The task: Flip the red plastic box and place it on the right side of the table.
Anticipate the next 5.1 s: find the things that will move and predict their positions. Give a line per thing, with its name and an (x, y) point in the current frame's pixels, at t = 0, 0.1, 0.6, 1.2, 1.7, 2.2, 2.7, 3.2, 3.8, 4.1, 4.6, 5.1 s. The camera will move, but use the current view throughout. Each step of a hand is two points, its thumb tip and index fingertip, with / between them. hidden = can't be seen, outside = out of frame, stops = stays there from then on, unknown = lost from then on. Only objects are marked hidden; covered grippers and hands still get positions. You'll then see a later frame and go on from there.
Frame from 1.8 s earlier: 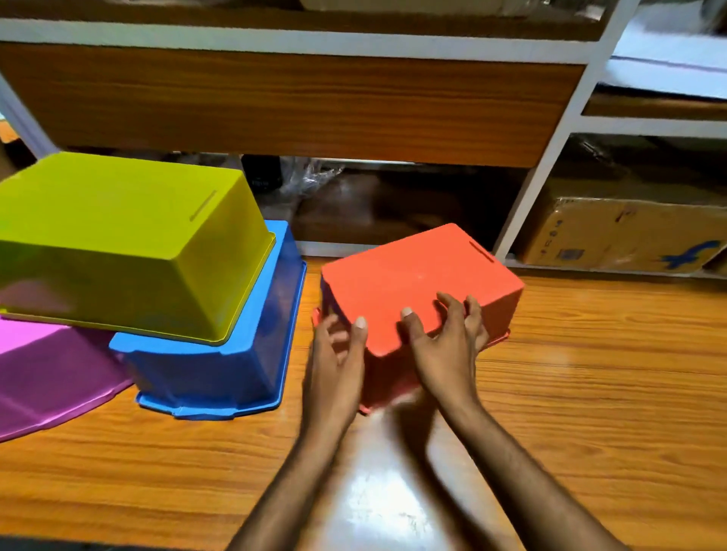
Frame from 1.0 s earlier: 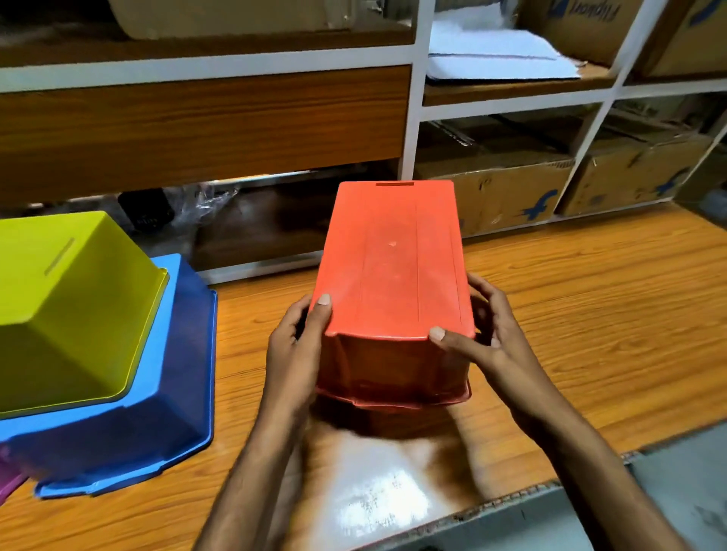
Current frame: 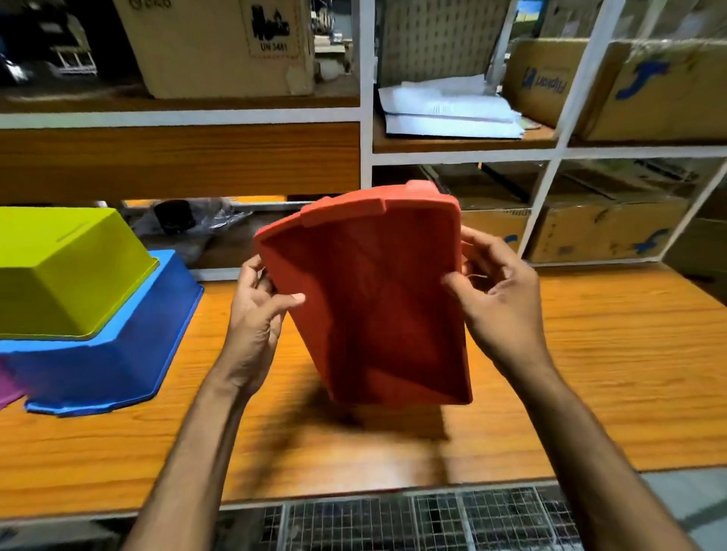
red plastic box: (373, 293) (381, 323) (369, 345) (349, 299) (404, 344) (618, 545) outside outside outside outside outside outside
left hand: (307, 305)/(292, 262) (321, 330)/(306, 288) (283, 339)/(274, 314) (294, 354)/(282, 316) (311, 366)/(306, 317) (541, 478)/(553, 426) outside outside outside outside outside outside
right hand: (447, 271)/(456, 227) (450, 256)/(455, 234) (419, 312)/(434, 263) (322, 414)/(302, 306) (474, 427)/(474, 339) outside outside unknown

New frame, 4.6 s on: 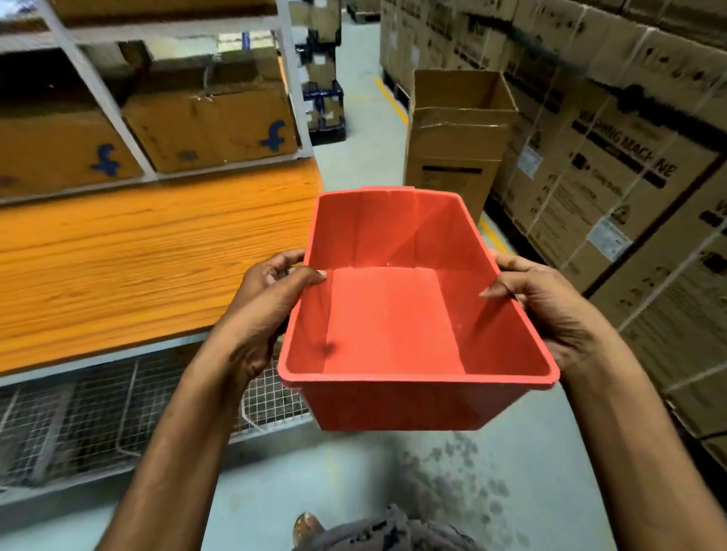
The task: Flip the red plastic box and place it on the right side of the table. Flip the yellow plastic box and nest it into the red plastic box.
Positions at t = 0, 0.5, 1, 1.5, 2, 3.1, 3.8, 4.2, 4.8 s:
red plastic box: (407, 312) (299, 238) (273, 221) (279, 204) (275, 209) (290, 193) (290, 193) hidden hidden
left hand: (319, 277)/(321, 251) (183, 278)/(154, 224) (156, 218)/(146, 189) (199, 182)/(197, 162) (212, 185)/(207, 168) (129, 312)/(108, 288) outside outside outside
right hand: (479, 302)/(458, 259) (350, 275)/(341, 207) (300, 220)/(291, 178) (306, 176)/(289, 158) (303, 177)/(292, 159) (231, 281)/(229, 255) outside outside outside

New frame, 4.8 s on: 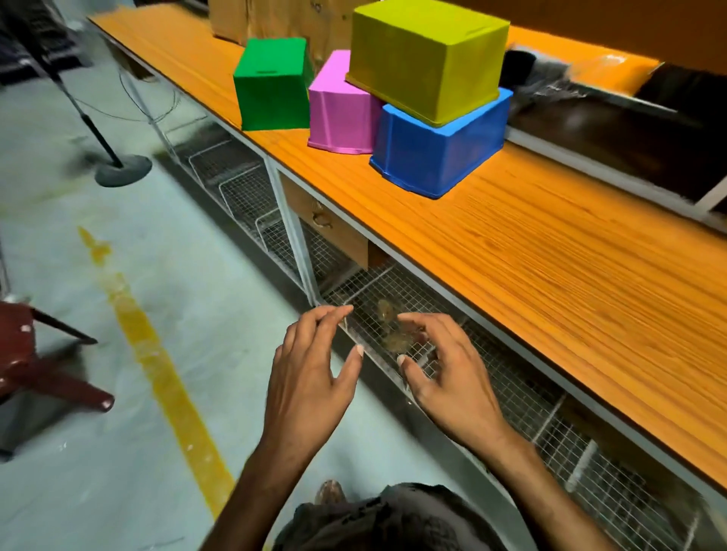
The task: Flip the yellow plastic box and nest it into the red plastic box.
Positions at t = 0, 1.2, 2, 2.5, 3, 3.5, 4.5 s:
yellow plastic box: (429, 59) (429, 59) (429, 59) (413, 64) outside outside outside
left hand: (355, 344)/(348, 303) (347, 97)/(353, 69) (387, 39)/(383, 18) outside/(384, 2) outside outside outside
right hand: (399, 356)/(398, 312) (376, 111)/(386, 85) outside (456, 10)/(466, 3) outside outside outside

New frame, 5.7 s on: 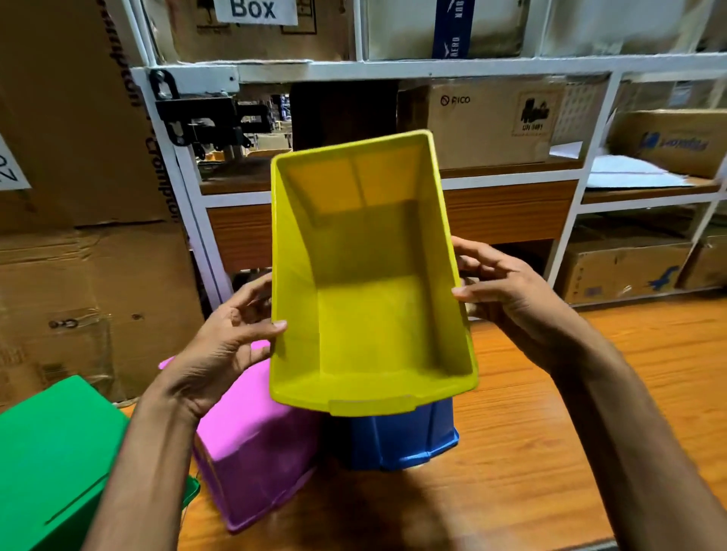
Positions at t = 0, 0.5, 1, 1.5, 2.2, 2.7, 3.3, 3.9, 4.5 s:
yellow plastic box: (369, 275) (470, 335) outside outside outside outside outside outside outside
left hand: (284, 329)/(288, 278) (386, 374)/(380, 317) outside/(721, 517) outside outside outside outside outside outside
right hand: (455, 295)/(440, 241) (592, 401)/(586, 323) outside unknown

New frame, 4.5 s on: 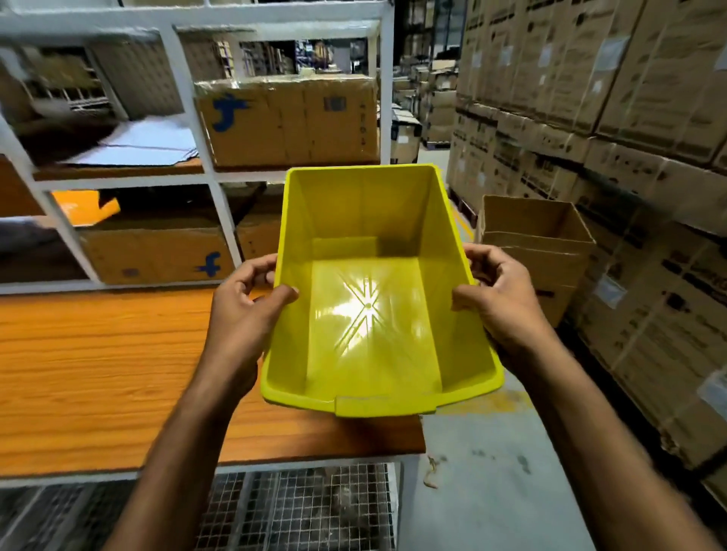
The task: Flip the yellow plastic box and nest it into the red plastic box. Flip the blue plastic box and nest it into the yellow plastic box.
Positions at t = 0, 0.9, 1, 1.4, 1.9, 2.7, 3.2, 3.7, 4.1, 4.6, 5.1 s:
yellow plastic box: (375, 293) (334, 238) (333, 248) (338, 279) (339, 288) (339, 281) (339, 281) hidden hidden hidden hidden
left hand: (291, 289)/(284, 256) (272, 251)/(267, 228) (274, 255)/(272, 236) (284, 275)/(285, 265) (289, 277)/(285, 278) (233, 393)/(218, 371) outside outside outside outside outside
right hand: (451, 299)/(449, 253) (380, 249)/(383, 220) (381, 257)/(382, 230) (382, 276)/(379, 262) (383, 284)/(391, 269) (306, 366)/(297, 337) outside outside outside outside outside

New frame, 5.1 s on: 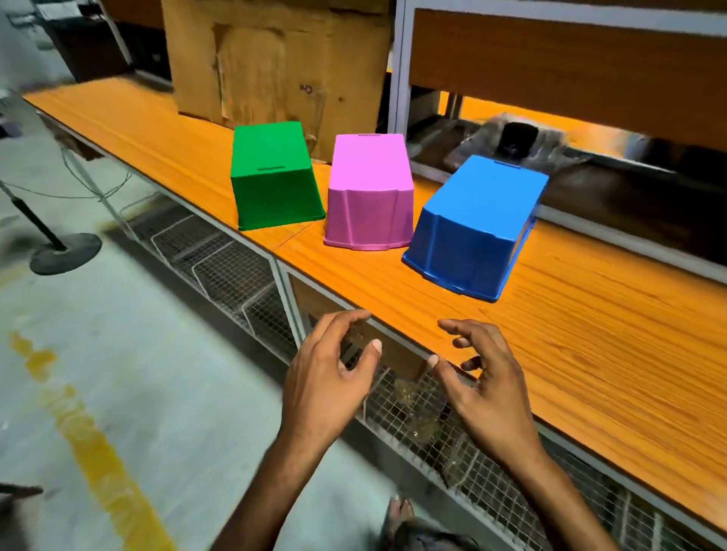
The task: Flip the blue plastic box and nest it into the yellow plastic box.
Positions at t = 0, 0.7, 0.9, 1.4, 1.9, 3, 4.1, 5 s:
blue plastic box: (477, 227) (477, 227) (480, 231) (505, 208) (541, 202) (539, 211) (529, 268) (551, 237)
left hand: (375, 344)/(370, 314) (425, 243)/(415, 212) (428, 248)/(422, 217) (445, 186)/(446, 152) (489, 104)/(490, 93) (467, 183)/(468, 165) (489, 189)/(490, 192) (494, 186)/(515, 162)
right hand: (433, 360)/(439, 324) (476, 273)/(518, 256) (469, 270)/(510, 254) (504, 224)/(559, 182) (640, 163)/(659, 150) (553, 246)/(606, 187) (596, 264)/(598, 238) (609, 271)/(623, 261)

